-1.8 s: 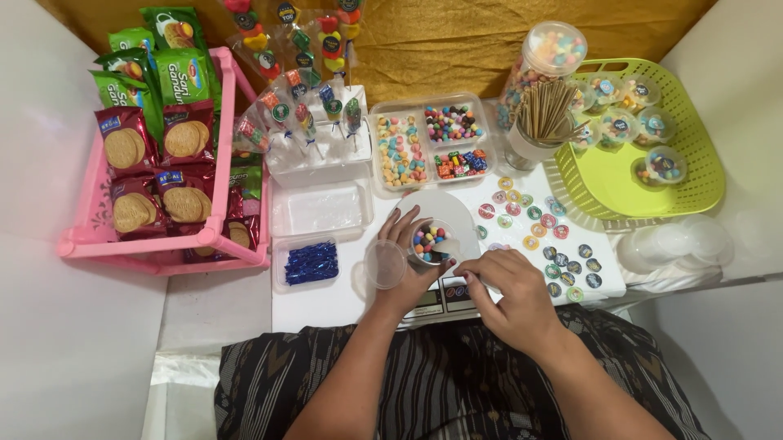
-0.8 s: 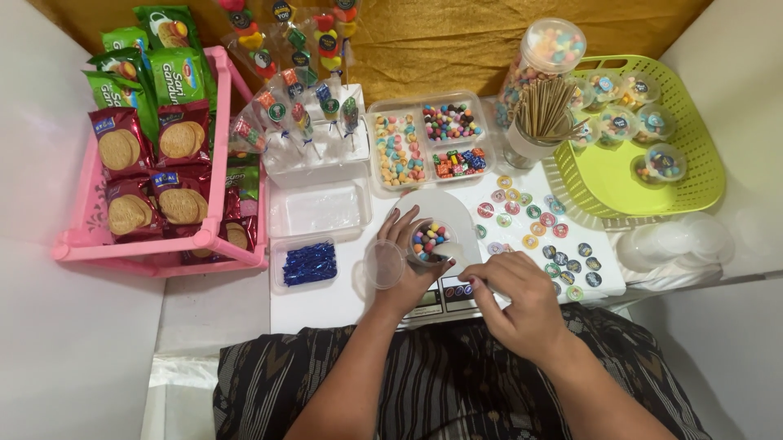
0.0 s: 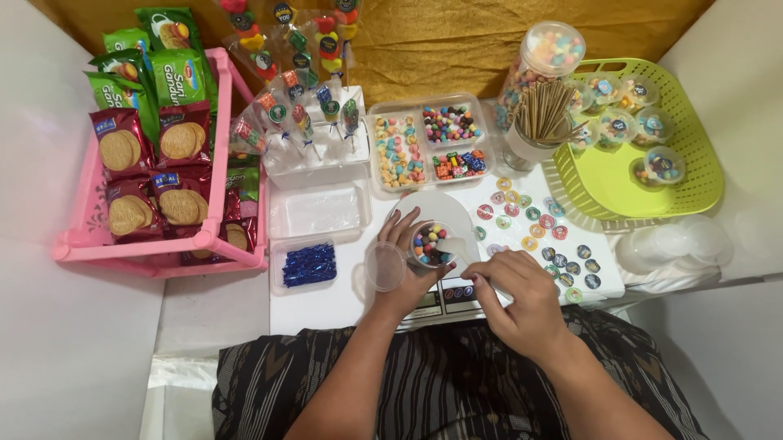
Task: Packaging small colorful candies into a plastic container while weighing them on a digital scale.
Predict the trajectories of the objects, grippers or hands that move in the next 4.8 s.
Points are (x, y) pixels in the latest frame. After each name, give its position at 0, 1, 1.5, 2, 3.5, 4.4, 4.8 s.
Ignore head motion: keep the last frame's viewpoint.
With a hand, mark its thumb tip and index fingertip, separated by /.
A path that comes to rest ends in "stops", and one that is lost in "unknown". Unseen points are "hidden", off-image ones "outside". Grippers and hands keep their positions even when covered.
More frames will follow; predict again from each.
small clear lidded cup of candies: (429, 243) (431, 242) (433, 244) (432, 244) (429, 242) (416, 239) (411, 234)
metal spoon: (466, 260) (464, 265) (439, 277) (460, 260) (467, 262) (469, 138) (466, 131)
left hand: (457, 266)/(432, 223) (456, 265)/(431, 221) (451, 270)/(434, 223) (455, 266)/(434, 222) (456, 263)/(429, 221) (441, 255)/(412, 219) (435, 250)/(399, 217)
right hand: (475, 270)/(463, 274) (475, 272)/(460, 276) (456, 280)/(444, 285) (468, 269)/(455, 274) (480, 263)/(462, 273) (485, 158)/(511, 131) (448, 281)/(464, 203)

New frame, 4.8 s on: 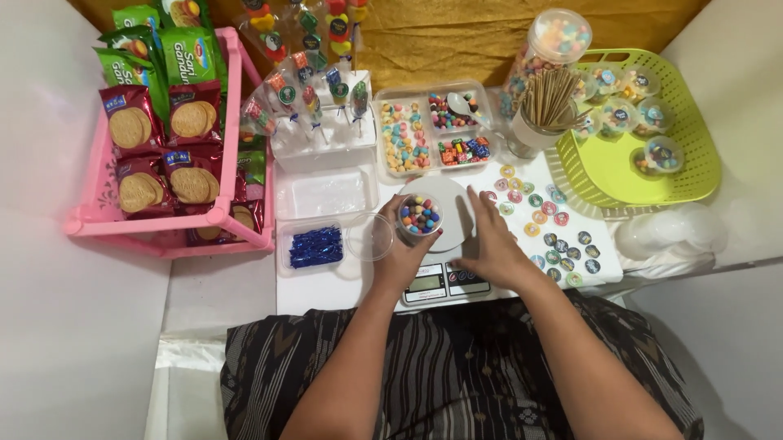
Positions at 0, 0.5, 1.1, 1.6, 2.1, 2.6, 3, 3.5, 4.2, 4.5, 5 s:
small clear lidded cup of candies: (418, 216) (422, 217) (438, 222) (474, 200) (469, 197) (450, 203) (442, 207) stops
left hand: (441, 233)/(407, 199) (443, 233)/(411, 199) (448, 242)/(430, 200) (414, 219)/(402, 184) (382, 211)/(375, 177) (372, 211)/(368, 179) (372, 211)/(373, 181) (370, 211)/(373, 181) (371, 210)/(376, 181) stops
right hand: (453, 264)/(470, 188) (457, 274)/(460, 200) (430, 249)/(448, 189) (461, 214)/(492, 170) (456, 212)/(489, 168) (438, 223)/(463, 176) (432, 225)/(453, 179) (472, 199)/(482, 167) (475, 198)/(480, 171) (471, 200)/(477, 172) (457, 211)/(468, 177)

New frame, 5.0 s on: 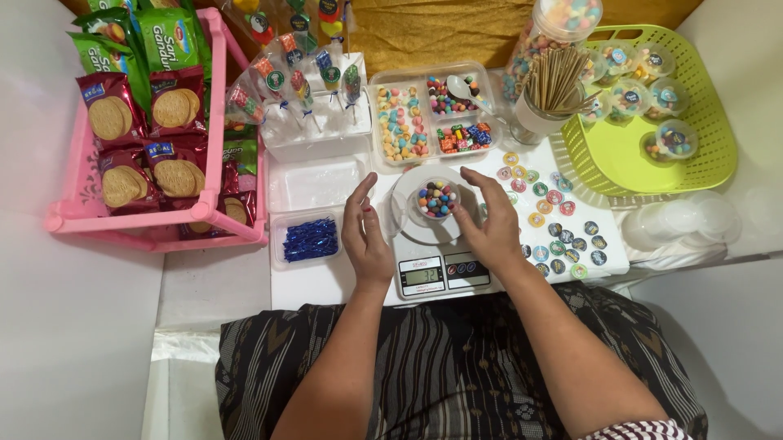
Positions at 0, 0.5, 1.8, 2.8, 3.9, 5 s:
metal spoon: (473, 100) (473, 100) (473, 100) (473, 100) (458, 95) (457, 102)
left hand: (365, 206)/(372, 175) (369, 207)/(379, 177) (381, 207)/(392, 180) stops
right hand: (452, 205)/(464, 168) (439, 214)/(455, 172) (425, 222)/(447, 169) (459, 187)/(473, 157) (483, 111)/(471, 98) (460, 111)/(457, 95)

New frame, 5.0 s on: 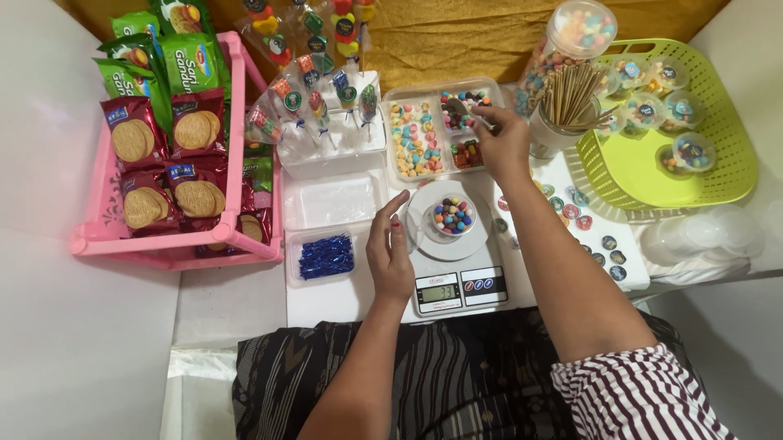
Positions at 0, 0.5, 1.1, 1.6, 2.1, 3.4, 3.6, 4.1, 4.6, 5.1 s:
metal spoon: (471, 117) (477, 120) (478, 121) (487, 122) (485, 204) (477, 227) (468, 231) (479, 222) stops
left hand: (395, 221)/(405, 193) (395, 221)/(406, 195) (395, 222)/(406, 195) (393, 223)/(405, 197) (394, 224)/(406, 198) (421, 240)/(431, 206) stops
right hand: (472, 125)/(470, 110) (499, 118)/(487, 111) (503, 125)/(493, 117) (514, 132)/(507, 122) (523, 201)/(504, 196) (498, 233)/(486, 228) (484, 237)/(470, 234) (501, 225)/(487, 219) (498, 230)/(487, 227) (497, 232)/(487, 232)

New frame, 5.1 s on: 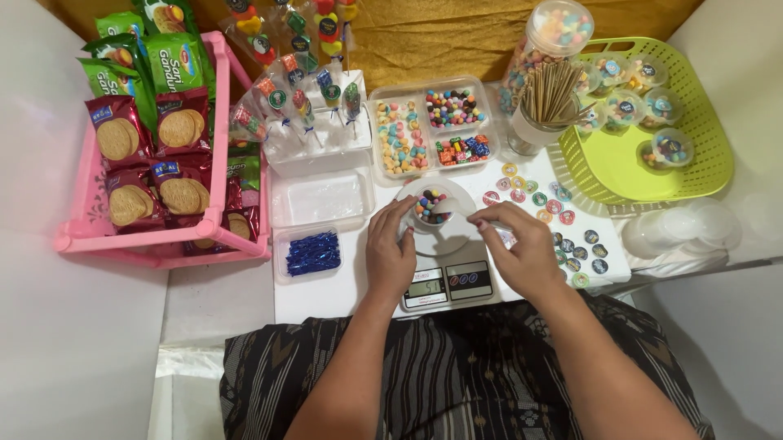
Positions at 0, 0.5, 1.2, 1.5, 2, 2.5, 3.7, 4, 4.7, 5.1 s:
small clear lidded cup of candies: (432, 207) (431, 207) (430, 206) (431, 208) (431, 208) (431, 208) (431, 208) (431, 208) (431, 208) (461, 209)
metal spoon: (462, 216) (459, 215) (459, 211) (498, 186) (507, 186) (499, 160) (460, 121) stops
left hand: (407, 232)/(416, 200) (405, 232)/(415, 199) (407, 231)/(415, 198) (402, 223)/(405, 196) (399, 219)/(400, 196) (396, 217)/(395, 195) (404, 225)/(404, 201) (402, 226)/(403, 202) (408, 237)/(404, 202) (414, 229)/(407, 198)
right hand: (481, 223)/(470, 223) (477, 222)/(466, 222) (476, 221)/(463, 218) (529, 191)/(513, 189) (552, 184)/(527, 181) (539, 170)/(519, 161) (473, 237)/(474, 223) (460, 282)/(464, 213) (442, 245)/(461, 184) (446, 227)/(468, 170)

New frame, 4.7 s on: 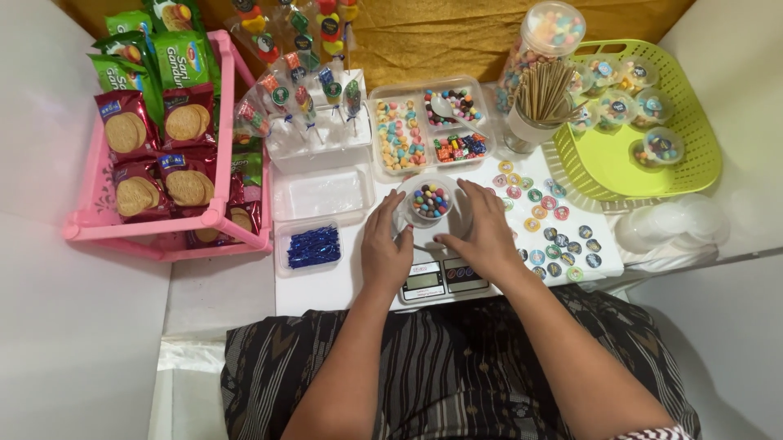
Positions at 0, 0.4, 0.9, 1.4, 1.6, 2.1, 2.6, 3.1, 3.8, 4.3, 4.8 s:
small clear lidded cup of candies: (429, 203) (458, 202) (463, 212) (439, 222) (441, 223) (438, 226) (434, 242) (435, 240) (436, 241) (446, 227) (437, 230)
left hand: (407, 229)/(403, 195) (413, 221)/(407, 191) (427, 232)/(428, 212) (422, 227)/(426, 208) (428, 232)/(430, 209) (422, 222)/(429, 206) (423, 219)/(436, 227) (426, 220)/(438, 220) (423, 217)/(437, 229) (431, 223)/(438, 209) (415, 219)/(431, 211)
right hand: (439, 237)/(459, 178) (444, 220)/(466, 164) (446, 232)/(478, 169) (456, 218)/(453, 187) (461, 212)/(450, 198) (458, 213)/(446, 209) (447, 216)/(440, 225) (450, 215)/(443, 219) (449, 215)/(444, 222) (474, 203)/(460, 212) (463, 216)/(449, 213)

